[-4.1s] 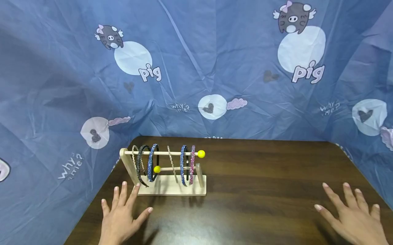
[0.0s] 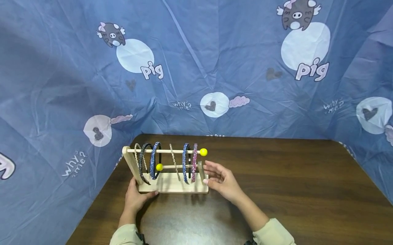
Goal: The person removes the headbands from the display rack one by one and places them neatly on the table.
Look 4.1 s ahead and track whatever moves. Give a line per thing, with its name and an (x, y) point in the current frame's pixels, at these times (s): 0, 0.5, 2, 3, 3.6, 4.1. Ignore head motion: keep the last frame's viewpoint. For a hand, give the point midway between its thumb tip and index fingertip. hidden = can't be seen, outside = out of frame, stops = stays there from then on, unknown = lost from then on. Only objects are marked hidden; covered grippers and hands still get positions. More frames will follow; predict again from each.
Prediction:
pink glitter headband: (195, 157) (195, 157) (196, 151) (200, 145) (200, 147) (199, 142)
right hand: (203, 169) (196, 172) (194, 171) (198, 162) stops

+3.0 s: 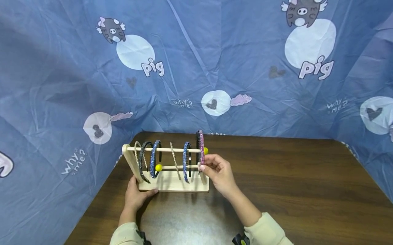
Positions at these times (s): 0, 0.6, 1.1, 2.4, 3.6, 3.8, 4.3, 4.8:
pink glitter headband: (201, 144) (200, 146) (199, 141) (220, 137) (223, 141) (224, 141) (217, 144) (214, 147)
right hand: (199, 162) (198, 162) (197, 162) (216, 156) (225, 156) (226, 156) (222, 156) (219, 159)

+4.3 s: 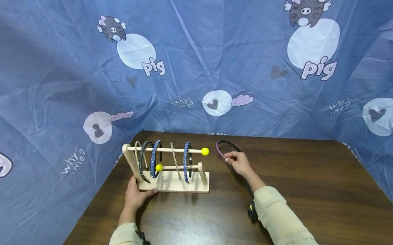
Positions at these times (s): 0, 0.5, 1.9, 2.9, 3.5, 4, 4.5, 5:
blue glitter headband: (185, 156) (185, 156) (185, 156) (185, 156) (185, 156) (185, 156) (187, 151) (192, 143)
right hand: (222, 156) (220, 160) (216, 166) (201, 173) (189, 175) (185, 177) (187, 174) (190, 169)

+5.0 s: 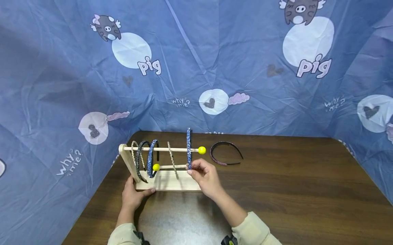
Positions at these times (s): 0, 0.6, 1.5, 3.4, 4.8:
blue glitter headband: (189, 142) (199, 137) (228, 135) (247, 139) (244, 147)
right hand: (187, 168) (196, 163) (222, 157) (250, 156) (249, 161)

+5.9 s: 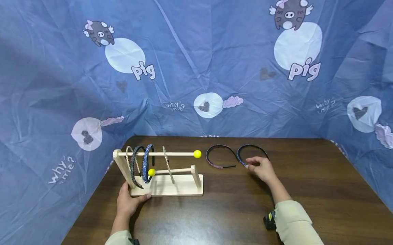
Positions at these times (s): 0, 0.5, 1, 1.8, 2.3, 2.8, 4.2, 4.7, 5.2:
thin gold twisted headband: (167, 161) (167, 161) (167, 161) (167, 161) (167, 161) (167, 161) (166, 155) (171, 147) (174, 145)
right hand: (243, 161) (232, 163) (221, 164) (197, 172) (183, 173) (172, 175) (169, 172) (170, 167) (172, 164)

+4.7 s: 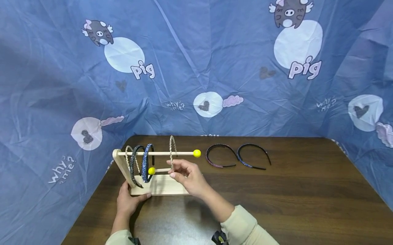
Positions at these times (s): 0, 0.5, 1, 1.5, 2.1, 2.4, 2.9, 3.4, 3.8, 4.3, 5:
thin gold twisted headband: (171, 146) (173, 144) (175, 139) (189, 133) (204, 130) (220, 130) (239, 131) (249, 134) (263, 137) (279, 140) (278, 146)
right hand: (170, 167) (171, 164) (174, 161) (187, 157) (203, 155) (214, 152) (230, 151) (242, 156) (255, 157) (271, 158) (273, 162)

